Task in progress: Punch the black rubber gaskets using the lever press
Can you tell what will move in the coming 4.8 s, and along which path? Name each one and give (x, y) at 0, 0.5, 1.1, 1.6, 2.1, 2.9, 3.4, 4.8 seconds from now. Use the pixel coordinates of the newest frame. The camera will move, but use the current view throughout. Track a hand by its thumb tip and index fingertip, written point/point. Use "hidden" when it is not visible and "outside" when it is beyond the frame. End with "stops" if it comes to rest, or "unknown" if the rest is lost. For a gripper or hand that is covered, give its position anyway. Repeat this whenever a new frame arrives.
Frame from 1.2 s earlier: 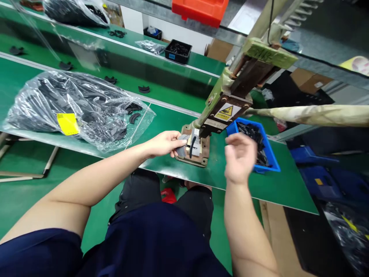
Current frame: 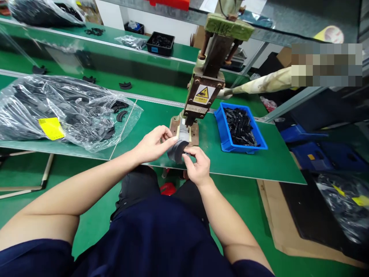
curved black gasket assembly: (179, 152) (181, 155) (180, 147) (165, 89) stops
thin black strip: hidden hidden hidden hidden hidden hidden (204, 156) (182, 131)
left hand: (178, 141)/(172, 142) (183, 149)/(173, 157) (180, 143)/(174, 148) (166, 93)/(164, 95) (162, 126)/(160, 124) (164, 141)/(161, 141) (182, 159)/(185, 149) (179, 131)/(176, 131)
right hand: (184, 156)/(184, 152) (184, 158)/(184, 155) (188, 157)/(189, 150) (208, 166)/(208, 161) (258, 142)/(253, 143) (246, 131)/(250, 131) (210, 156)/(208, 154) (236, 136)/(238, 128)

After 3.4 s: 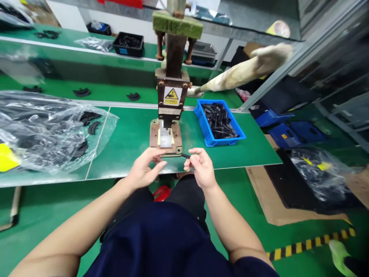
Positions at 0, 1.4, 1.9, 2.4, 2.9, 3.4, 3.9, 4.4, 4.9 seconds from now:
tape-wrapped press lever: (239, 75) (239, 75) (232, 77) (209, 114) (199, 119) (199, 117) (200, 120) (202, 121) (203, 121)
thin black strip: (186, 156) (161, 133) (165, 131) (166, 131) hidden hidden hidden hidden hidden
curved black rubber gasket: hidden hidden hidden hidden hidden (96, 123) (112, 131) (158, 133) (162, 135)
left hand: (164, 163)/(165, 153) (157, 134)/(155, 134) (161, 132)/(164, 133) (161, 132)/(165, 133) (130, 127)/(129, 123) (100, 129)/(97, 122) (120, 126)/(112, 129) (164, 129)/(156, 131) (169, 128)/(163, 129)
right hand: (191, 155)/(189, 153) (209, 132)/(210, 124) (248, 60)/(232, 76) (204, 134)/(210, 143) (194, 148)/(199, 153) stops

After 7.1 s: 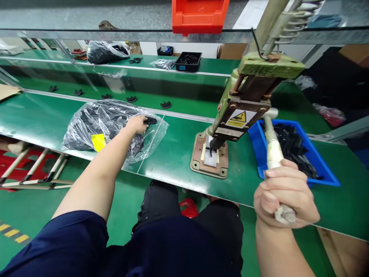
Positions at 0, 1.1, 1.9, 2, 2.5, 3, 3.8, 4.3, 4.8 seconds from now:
tape-wrapped press lever: (275, 156) (274, 155) (275, 157) (275, 157) (275, 156) outside outside stops
curved black rubber gasket: (211, 150) (211, 150) (211, 150) (211, 150) (211, 150) (210, 151) (212, 183) (222, 186) (224, 186)
curved black rubber gasket: (150, 121) (187, 149) (203, 147) (203, 147) (203, 147) (203, 149) (207, 185) (215, 188) (215, 182)
left hand: (148, 126)/(147, 119) (190, 151)/(188, 151) (206, 148)/(201, 147) (206, 147)/(201, 147) (209, 150)/(204, 150) (209, 147)/(203, 150) (211, 178)/(202, 176) (222, 186)/(209, 191) unknown
right hand: (265, 193)/(265, 198) (263, 191)/(265, 197) (266, 194)/(266, 198) (266, 194)/(265, 198) (265, 191)/(266, 197) outside (215, 188)/(215, 185) (220, 191)/(219, 189) (224, 192)/(224, 190)

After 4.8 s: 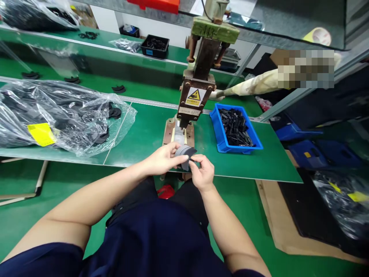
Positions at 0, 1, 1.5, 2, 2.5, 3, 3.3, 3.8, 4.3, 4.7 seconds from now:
tape-wrapped press lever: (274, 80) (274, 80) (274, 80) (274, 80) (274, 80) (274, 80) (274, 80) (274, 80) (274, 80) (253, 99)
curved black rubber gasket: (189, 156) (155, 92) stops
thin black strip: hidden hidden hidden hidden hidden (225, 144) (191, 166) (185, 167) (177, 130) (179, 131)
right hand: (189, 162)/(190, 160) (201, 158)/(198, 157) (238, 136)/(240, 136) (225, 125)/(229, 121) (231, 126)/(234, 124) (229, 140)/(224, 138) (196, 166)/(193, 162) (190, 168)/(187, 164) (278, 112)/(283, 83) (261, 93)/(251, 107)

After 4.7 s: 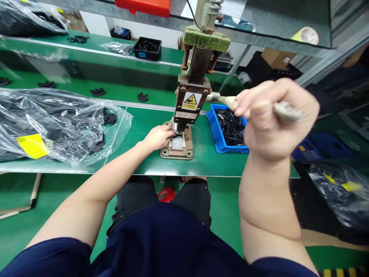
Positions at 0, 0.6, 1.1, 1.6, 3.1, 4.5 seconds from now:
tape-wrapped press lever: (251, 105) (216, 127) stops
curved black rubber gasket: hidden hidden (112, 114) (141, 122) (176, 136) (177, 135)
left hand: (172, 136)/(176, 136) (165, 131)/(168, 129) (120, 119)/(112, 116) (141, 118)/(139, 124) (181, 134)/(176, 134) (125, 133)/(121, 123)
right hand: (259, 100)/(249, 113) (209, 156)/(212, 161) stops

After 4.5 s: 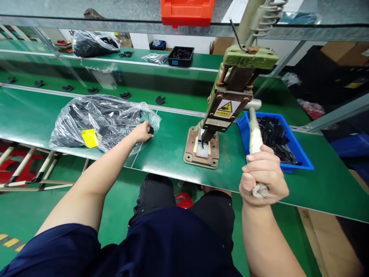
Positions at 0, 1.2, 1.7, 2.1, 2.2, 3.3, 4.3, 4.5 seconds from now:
tape-wrapped press lever: (256, 141) (255, 142) (256, 142) (256, 142) (256, 140) (357, 95) stops
curved black rubber gasket: (203, 142) (203, 142) (203, 142) (203, 142) (203, 142) (207, 168) (202, 171) (201, 173)
curved black rubber gasket: (150, 130) (195, 140) (195, 140) (196, 141) (195, 139) (197, 166) (197, 173) (195, 173)
left hand: (153, 136)/(151, 127) (199, 140)/(195, 138) (202, 140)/(194, 139) (201, 140)/(196, 140) (201, 140)/(197, 141) (207, 163)/(197, 165) (205, 167)/(195, 163) (202, 167)/(194, 170)
right hand: (241, 172)/(245, 178) (243, 173)/(246, 179) (247, 174)/(246, 180) (246, 174)/(244, 179) (251, 174)/(248, 176) (202, 170)/(202, 169) (204, 177)/(204, 174) (204, 177)/(204, 173)

